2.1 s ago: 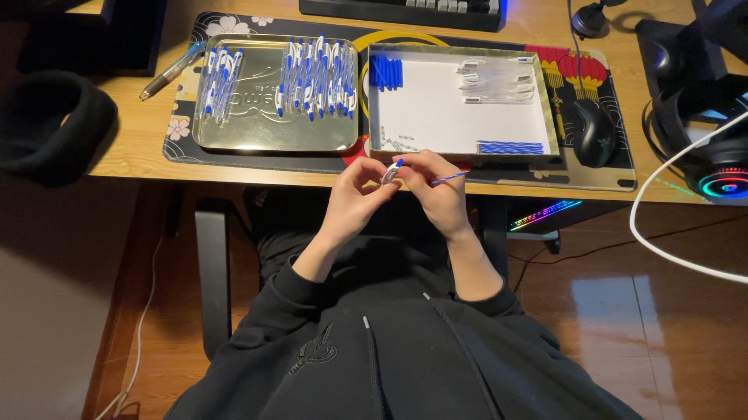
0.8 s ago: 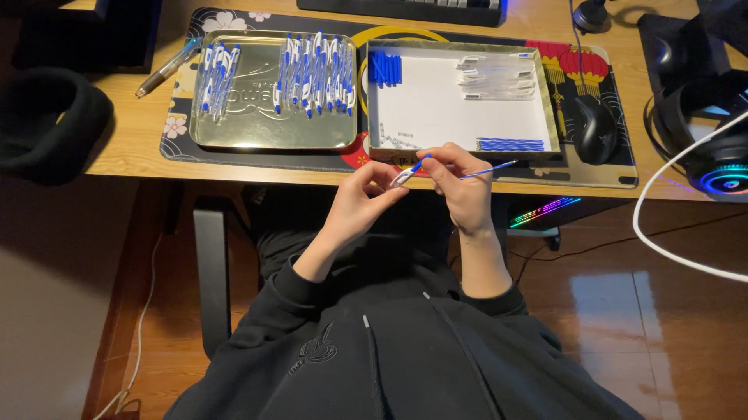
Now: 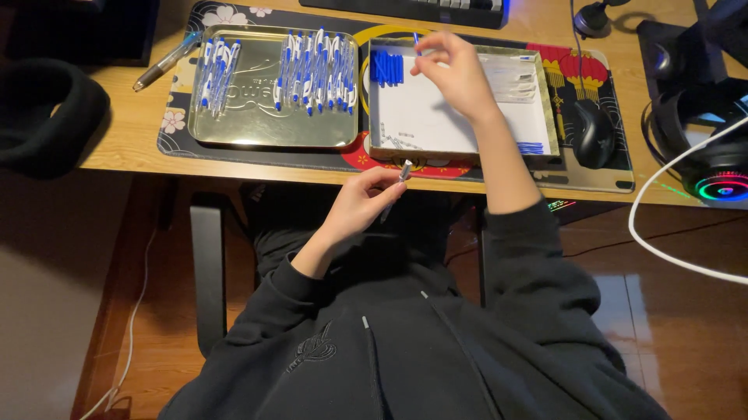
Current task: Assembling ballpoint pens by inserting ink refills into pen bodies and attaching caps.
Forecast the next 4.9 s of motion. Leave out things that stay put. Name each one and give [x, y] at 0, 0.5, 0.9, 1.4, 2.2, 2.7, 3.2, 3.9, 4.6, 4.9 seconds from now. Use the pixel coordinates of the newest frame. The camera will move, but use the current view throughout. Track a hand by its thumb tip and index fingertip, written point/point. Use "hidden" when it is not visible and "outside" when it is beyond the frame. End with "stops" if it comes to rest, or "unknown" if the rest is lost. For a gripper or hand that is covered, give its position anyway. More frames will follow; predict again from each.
thin blue ink refill used as a tool: [416, 42] [403, 21] [412, 29] [409, 124] [462, 91] [510, 61] [557, 35] [508, 44] [466, 78] [448, 93]
clear pen barrel with white clip: [400, 183] [395, 186] [395, 188] [368, 169] [370, 134] [444, 61] [515, 49] [501, 64] hidden hidden
blue pen plunger: [411, 93] [394, 47] [402, 71] [402, 71] [402, 71] hidden hidden hidden hidden hidden
blue ink refill: hidden hidden hidden hidden hidden [376, 131] [375, 125] [372, 122] [390, 140] [384, 128]
left hand: [403, 186]/[408, 181] [400, 184]/[406, 177] [401, 184]/[406, 174] [349, 150]/[346, 131] [348, 149]/[363, 154] [359, 155]/[373, 161] [358, 153]/[370, 161] [355, 152]/[367, 159] [368, 158]/[374, 174] [360, 155]/[367, 168]
right hand: [417, 61]/[416, 49] [394, 61]/[401, 55] [405, 49]/[409, 65] [385, 117]/[376, 129] [362, 142]/[358, 131] [440, 58]/[434, 50] [513, 26]/[511, 20] [513, 51]/[512, 44] [405, 118]/[402, 116] [418, 118]/[415, 117]

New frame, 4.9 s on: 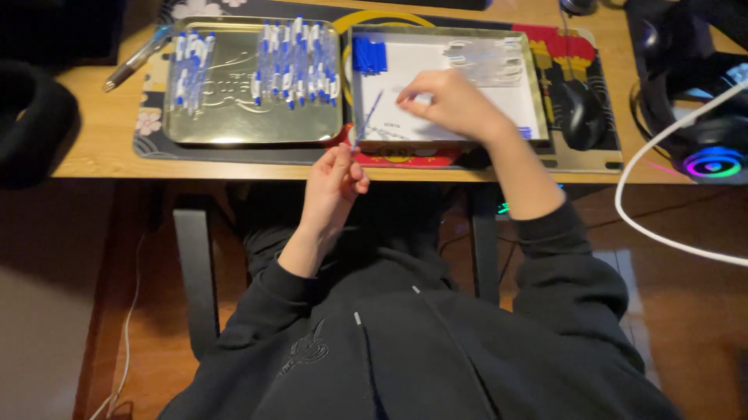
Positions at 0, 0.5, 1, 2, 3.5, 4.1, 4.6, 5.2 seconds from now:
thin blue ink refill used as a tool: [433, 77] [402, 104] [382, 100] [504, 65] [482, 131] [480, 124] [486, 122] [473, 124]
blue ink refill: [368, 118] [367, 120] [364, 118] [480, 78] [504, 132] hidden hidden hidden
clear pen barrel with white clip: hidden hidden hidden hidden [253, 77] [247, 72] [243, 69] [332, 156]
left hand: [345, 147]/[353, 160] [345, 145]/[355, 156] [343, 144]/[351, 159] [365, 154]/[373, 136] [384, 174]/[403, 173] [271, 88]/[274, 92] [237, 94]/[236, 72] [336, 161]/[318, 119]
right hand: [403, 105]/[400, 104] [407, 118]/[411, 123] [384, 115]/[390, 119] [477, 82]/[474, 70] [474, 124]/[442, 134] [466, 119]/[441, 133] [472, 119]/[444, 133] [452, 132]/[423, 142]

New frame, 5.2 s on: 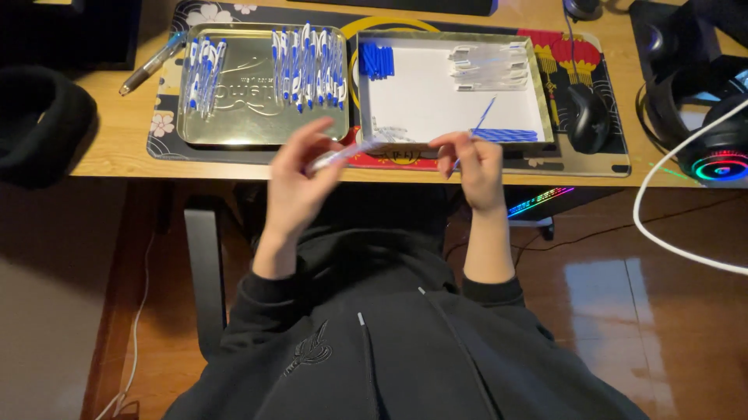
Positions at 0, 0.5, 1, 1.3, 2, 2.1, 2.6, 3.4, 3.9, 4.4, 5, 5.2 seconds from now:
thin blue ink refill used as a tool: [478, 125] [434, 142] [432, 167] [411, 184] [406, 181] [409, 178] [439, 140] [464, 167] [498, 117] [404, 26] [400, 33] [409, 39]
clear pen barrel with white clip: [339, 155] [363, 183] [354, 150] [364, 166] [368, 162] [373, 165] [374, 176] [396, 176] [398, 172] [396, 168] stops
blue pen plunger: hidden [326, 139] [357, 118] [356, 123] [346, 130] [358, 137] [374, 144] [411, 166] [447, 84] [381, 41] [388, 59] [391, 61]
left hand: [343, 160]/[326, 119] [354, 159]/[369, 168] [349, 148]/[364, 134] [361, 151]/[366, 135] [370, 155]/[365, 141] [376, 161]/[369, 145] [386, 170]/[374, 158] [405, 187]/[399, 172] [401, 181]/[406, 171] [396, 177]/[402, 172] stops
right hand: [458, 133]/[429, 143] [425, 146]/[396, 158] [400, 151]/[384, 150] [383, 166]/[368, 159] [377, 170]/[379, 166] [382, 167]/[383, 163] [433, 138]/[408, 141] [415, 155]/[411, 154] [461, 92]/[445, 90] [400, 50]/[399, 55] [400, 52]/[408, 65] [413, 53]/[416, 72]

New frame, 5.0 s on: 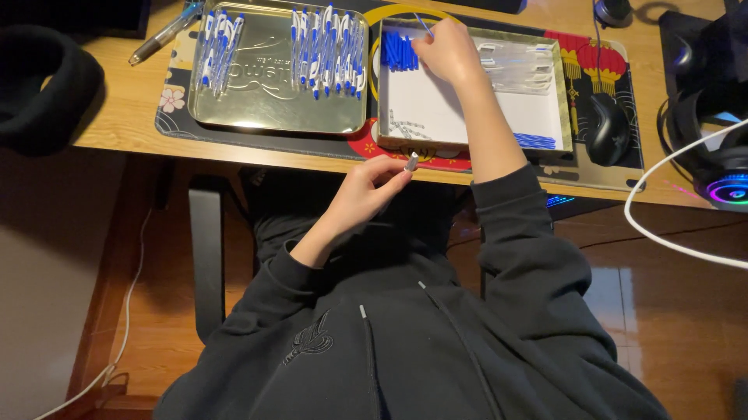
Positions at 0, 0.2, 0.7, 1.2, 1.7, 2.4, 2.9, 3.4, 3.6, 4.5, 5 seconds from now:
thin blue ink refill used as a tool: [423, 24] [433, 32] [421, 103] [420, 110] [419, 118] [596, 21] [543, 15] [529, 28] [485, 52] [423, 82] [414, 110]
clear pen barrel with white clip: [410, 165] [411, 164] [374, 160] [398, 122] [386, 104] [537, 13] [515, 28] [505, 54] hidden hidden hidden
left hand: [409, 175]/[414, 172] [409, 175]/[414, 172] [366, 147]/[350, 105] [351, 132]/[352, 124] [382, 151]/[384, 159] [404, 170]/[400, 176] [398, 164]/[398, 173] [402, 167]/[400, 174] [403, 169]/[400, 174] [400, 164]/[406, 170] [400, 164]/[404, 165]
right hand: [422, 45]/[429, 60] [435, 47]/[437, 67] [413, 119]/[416, 134] [423, 127]/[417, 112] [378, 129]/[377, 120] outside/[553, 26] [532, 35]/[533, 37] [523, 33]/[517, 30] [457, 66]/[445, 74] [408, 105]/[403, 106] [405, 130]/[396, 120]

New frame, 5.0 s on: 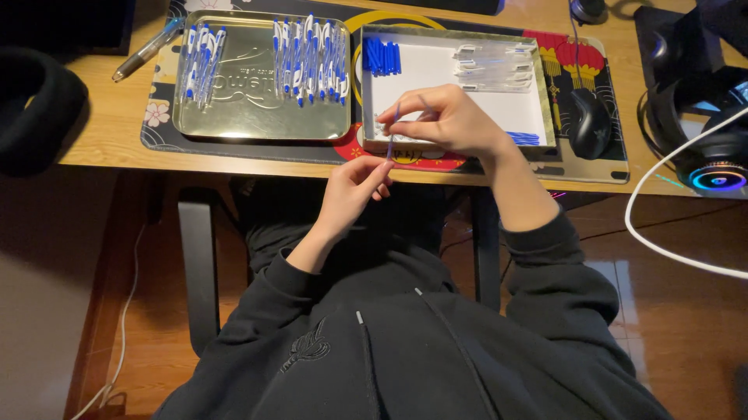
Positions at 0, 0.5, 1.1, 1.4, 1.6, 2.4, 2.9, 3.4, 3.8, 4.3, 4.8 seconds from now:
thin blue ink refill used as a tool: [397, 110] [566, 68] [519, 102] [512, 110] [511, 113] [480, 113] [442, 135] stops
blue ink refill: [390, 142] [516, 89] [506, 122] [500, 130] [500, 132] hidden hidden hidden hidden hidden hidden
blue and white ballpoint pen: hidden hidden hidden hidden hidden [275, 60] [275, 60] [275, 60] [275, 60] [275, 60] [257, 72]
left hand: [388, 165]/[392, 165] [387, 166]/[396, 168] [389, 166]/[396, 164] [389, 167]/[397, 165] [390, 168]/[397, 166] [386, 168]/[394, 165] [386, 168]/[392, 167] [386, 168]/[394, 166] [373, 159]/[383, 152] [290, 94]/[280, 95] [251, 92]/[249, 83]
right hand: [390, 130]/[380, 120] [512, 87]/[508, 74] [503, 125]/[502, 112] [501, 125]/[502, 126] [498, 122]/[500, 128] [472, 117]/[449, 117] [436, 130]/[413, 135] [429, 144]/[410, 150] stops

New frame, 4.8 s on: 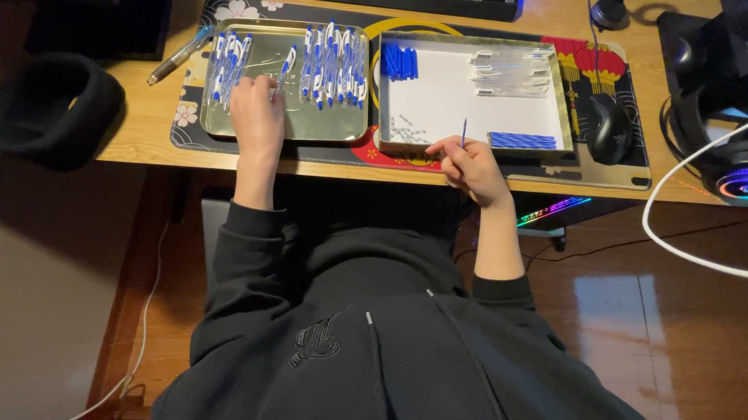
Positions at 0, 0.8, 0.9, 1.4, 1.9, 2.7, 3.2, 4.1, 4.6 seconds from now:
thin blue ink refill used as a tool: [464, 134] [487, 138] [469, 140] [450, 134] [445, 140] [465, 162] [438, 176] [429, 176] [441, 162]
blue and white ballpoint pen: [283, 75] [440, 173] [434, 172] [406, 161] [410, 168] [393, 170] [400, 169] [395, 164] [399, 175]
left hand: [276, 95]/[274, 86] [423, 192]/[433, 170] [422, 187]/[432, 170] [406, 164]/[410, 179] [415, 172]/[416, 168] [394, 155]/[396, 145] [389, 152]/[391, 143] [390, 153]/[386, 136] [398, 161]/[396, 146]
right hand: [446, 143]/[428, 154] [453, 144]/[450, 141] [436, 150]/[434, 147] [432, 139]/[411, 143] [426, 145]/[408, 151] [451, 164]/[432, 158] [415, 172]/[409, 165] [403, 167]/[396, 163] [417, 161]/[409, 157]

